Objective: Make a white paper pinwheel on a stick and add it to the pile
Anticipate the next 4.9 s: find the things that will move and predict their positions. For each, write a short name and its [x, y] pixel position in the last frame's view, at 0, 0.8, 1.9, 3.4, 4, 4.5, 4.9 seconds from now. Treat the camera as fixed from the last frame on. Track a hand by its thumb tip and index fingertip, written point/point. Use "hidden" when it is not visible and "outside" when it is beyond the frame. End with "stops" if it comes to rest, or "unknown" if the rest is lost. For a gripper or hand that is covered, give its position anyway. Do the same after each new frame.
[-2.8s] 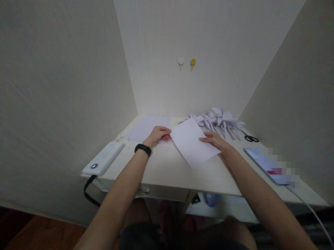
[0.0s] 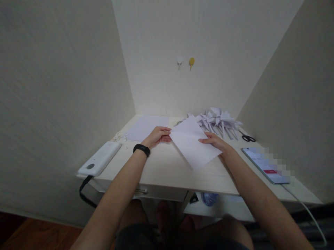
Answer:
white paper sheet: [194, 142] [183, 139] [180, 144] [187, 136] stops
left hand: [171, 134]/[173, 131] [176, 128]/[171, 132] [178, 128]/[180, 126] [181, 131]/[180, 125] [181, 130]/[180, 125] [180, 129]/[181, 125] [180, 127]/[180, 126]
right hand: [200, 141]/[194, 135] [192, 141]/[187, 135] [182, 129]/[181, 129] [187, 126]/[189, 124] [188, 125]/[189, 124] [187, 125]/[189, 123] [185, 128]/[187, 126]

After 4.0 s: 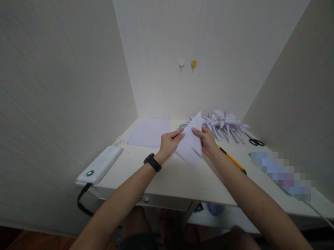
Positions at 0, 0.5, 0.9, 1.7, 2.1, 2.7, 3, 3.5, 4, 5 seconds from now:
white paper sheet: [190, 141] [191, 141] [190, 144] [180, 153] [179, 143] [179, 144] [179, 144] [179, 141] [178, 141] [175, 141]
left hand: [184, 134]/[183, 129] [183, 134]/[184, 129] [183, 132]/[183, 130] [179, 129]/[180, 125] [174, 124]/[174, 120] [175, 127]/[176, 121] [174, 126]/[175, 120] [175, 126]/[177, 121] [175, 125]/[176, 120] [170, 127]/[176, 121]
right hand: [191, 129]/[193, 128] [191, 130]/[193, 127] [189, 133]/[190, 130] [177, 126]/[181, 127] [174, 114]/[175, 119] [177, 115]/[176, 119] [177, 117]/[177, 122] [178, 115]/[179, 117] stops

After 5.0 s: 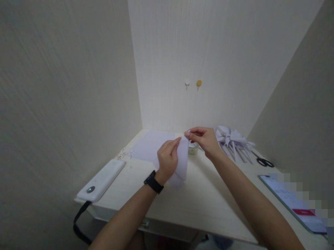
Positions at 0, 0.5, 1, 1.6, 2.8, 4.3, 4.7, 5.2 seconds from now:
white paper sheet: [181, 160] [181, 159] [186, 161] [188, 159] [190, 160] [191, 163] stops
left hand: [176, 144]/[182, 139] [177, 144]/[182, 139] [182, 145]/[186, 138] [180, 143]/[181, 135] [184, 148]/[187, 140] [185, 149]/[189, 142] stops
right hand: [184, 134]/[186, 134] [185, 134]/[187, 134] [187, 131]/[190, 132] [182, 137]/[186, 142] [186, 132]/[190, 133] [189, 133]/[192, 133] stops

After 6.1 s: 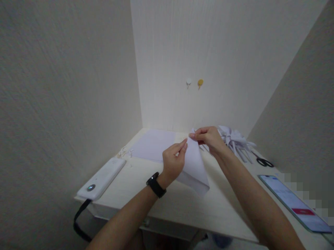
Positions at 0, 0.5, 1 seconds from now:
white paper sheet: [194, 166] [194, 169] [194, 173]

